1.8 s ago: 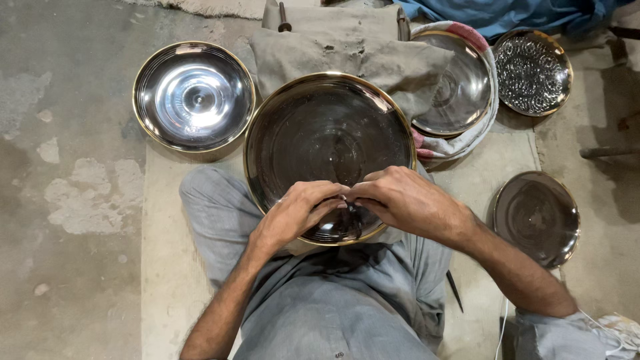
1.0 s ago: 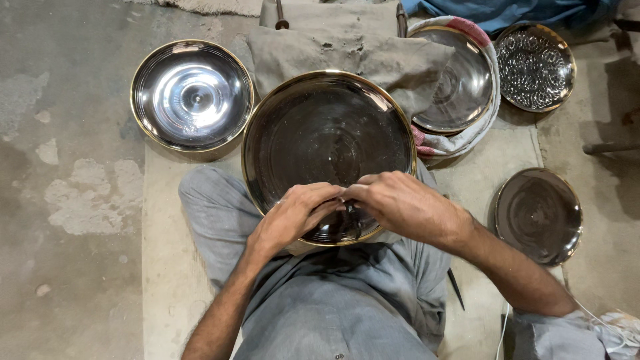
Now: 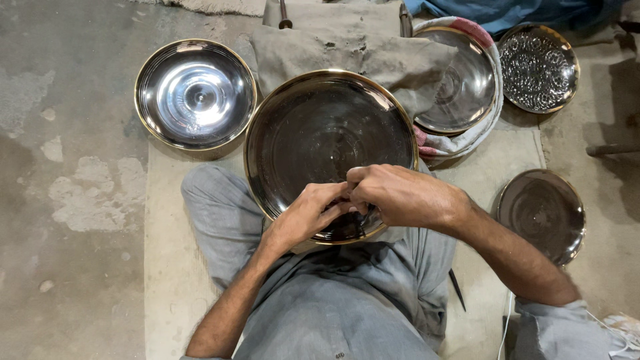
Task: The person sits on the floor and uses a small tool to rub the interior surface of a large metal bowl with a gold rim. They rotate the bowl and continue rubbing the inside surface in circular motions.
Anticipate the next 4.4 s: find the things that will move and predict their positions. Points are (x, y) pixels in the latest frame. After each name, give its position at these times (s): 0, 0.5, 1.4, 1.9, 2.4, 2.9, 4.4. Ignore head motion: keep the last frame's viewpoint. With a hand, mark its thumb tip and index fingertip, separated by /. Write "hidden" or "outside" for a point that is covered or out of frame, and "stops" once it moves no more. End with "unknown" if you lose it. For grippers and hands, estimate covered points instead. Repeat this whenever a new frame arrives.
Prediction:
left hand: (354, 207)/(360, 196) (350, 209)/(357, 193) (352, 209)/(358, 197) (350, 209)/(356, 195) (350, 209)/(358, 194) (349, 210)/(354, 194) (328, 186)/(331, 173)
right hand: (374, 211)/(356, 208) (372, 210)/(351, 214) (373, 210)/(362, 214) (369, 209)/(345, 215) (371, 208)/(355, 215) (369, 210)/(348, 211) (365, 196)/(367, 196)

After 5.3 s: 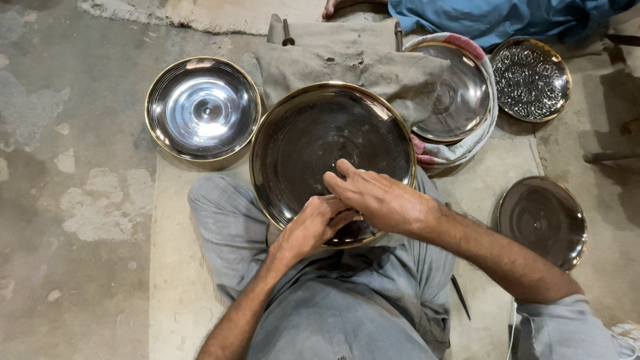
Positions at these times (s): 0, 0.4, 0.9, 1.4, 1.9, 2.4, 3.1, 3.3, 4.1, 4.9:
small black metal divider compass: hidden hidden hidden hidden (307, 201) (357, 205) hidden hidden (354, 215) (484, 210)
left hand: (358, 217)/(360, 205) (347, 217)/(357, 209) (301, 186)/(306, 175) (266, 144)/(260, 128) (266, 147)/(255, 133) (264, 145)/(254, 129) stops
right hand: (354, 210)/(330, 175) (318, 210)/(307, 166) (336, 218)/(350, 211) (354, 240)/(358, 237) (341, 227)/(336, 219) (376, 203)/(380, 206) (371, 221)/(374, 220) (361, 216)/(364, 214) (361, 205)/(360, 202) (475, 211)/(473, 196)

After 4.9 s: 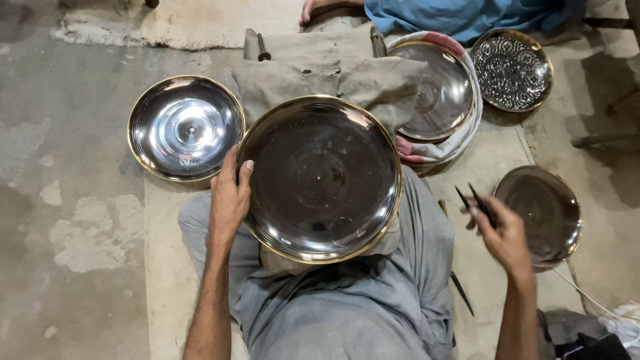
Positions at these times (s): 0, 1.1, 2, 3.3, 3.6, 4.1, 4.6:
small black metal divider compass: (477, 206) (465, 261) (460, 271) stops
large black metal divider compass: (462, 293) (462, 293) (440, 157) (336, 149) stops
left hand: (247, 160)/(236, 144) (250, 161)/(241, 147) (317, 175)/(324, 157) (325, 166)/(329, 151) stops
right hand: (469, 208)/(465, 192) (437, 268)/(449, 256) (454, 163)/(456, 144) (330, 144)/(329, 127) stops

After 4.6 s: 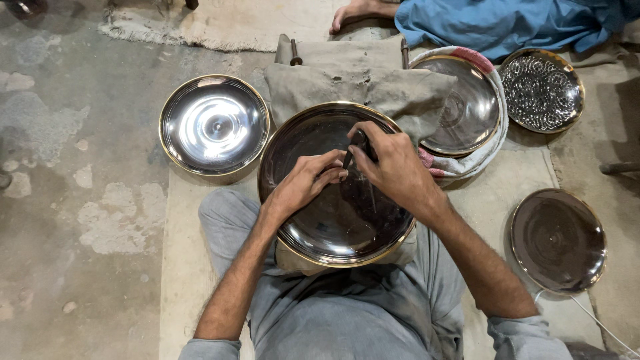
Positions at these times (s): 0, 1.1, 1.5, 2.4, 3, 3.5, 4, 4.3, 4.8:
large black metal divider compass: (359, 155) (359, 156) (353, 153) (367, 164) (363, 156) (362, 156) (377, 182) (377, 182) (372, 176)
left hand: (347, 172)/(350, 153) (345, 172)/(349, 151) (343, 173)/(332, 154) (350, 176)/(357, 153) (350, 173)/(356, 154) (349, 174)/(354, 151) (352, 185)/(362, 165) (351, 186)/(364, 166) (354, 182)/(365, 161)
right hand: (352, 147)/(352, 131) (340, 151)/(343, 151) (328, 156)/(346, 164) (354, 159)/(360, 148) (355, 153)/(356, 139) (357, 156)/(359, 141) (364, 177)/(374, 167) (364, 181)/(376, 170) (365, 172)/(373, 160)

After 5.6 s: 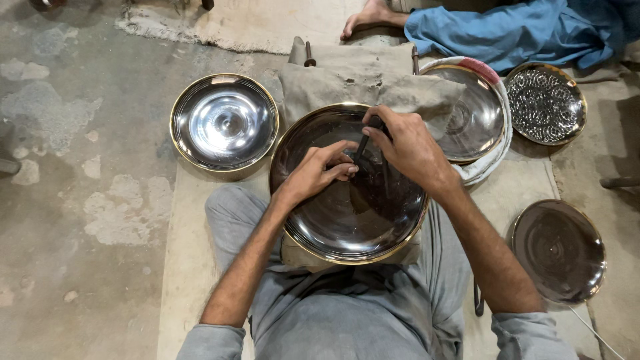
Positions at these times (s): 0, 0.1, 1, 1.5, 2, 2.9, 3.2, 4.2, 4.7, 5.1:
large black metal divider compass: (369, 143) (367, 143) (339, 178) (342, 205) (334, 209) stops
left hand: (359, 164)/(364, 141) (357, 163)/(363, 141) (353, 178)/(358, 168) (312, 171)/(310, 157) (288, 208)/(266, 178) (280, 203)/(273, 199) (272, 168)/(262, 156) (271, 165)/(261, 153) (269, 166)/(261, 153) (278, 174)/(267, 157)
right hand: (365, 132)/(369, 120) (360, 135)/(365, 121) (343, 198)/(353, 171) (352, 214)/(339, 207) (350, 212)/(342, 210) (347, 214)/(346, 215) (343, 218)/(348, 215) (338, 219)/(350, 214) (340, 219)/(342, 216) (341, 218)/(341, 215)

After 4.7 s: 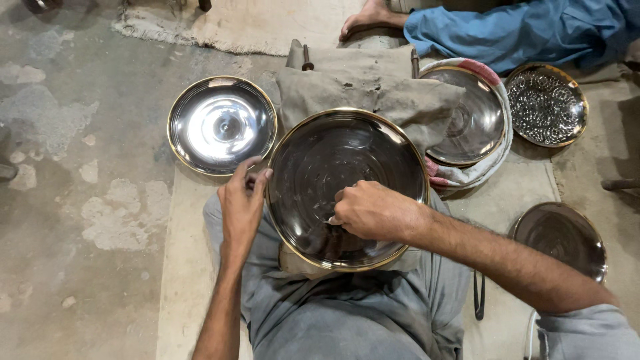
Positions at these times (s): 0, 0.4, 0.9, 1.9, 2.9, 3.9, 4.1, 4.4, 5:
large black metal divider compass: (334, 216) (333, 215) (334, 214) (333, 215) (335, 217) (322, 186) (328, 177) (334, 178) (330, 170)
left hand: (268, 171)/(259, 157) (276, 178)/(265, 161) (270, 173)/(259, 154) (271, 165)/(259, 145) (273, 162)/(264, 149) (313, 195)/(314, 176) (317, 188)/(318, 172) (317, 184)/(318, 168) (313, 180)/(312, 163)
right hand: (339, 224)/(341, 221) (340, 223)/(340, 220) (344, 222)/(338, 220) (340, 223)/(346, 219) (345, 222)/(339, 223) (334, 195)/(323, 179) (323, 182)/(318, 170) (326, 152)/(333, 175) (320, 139)/(335, 165)

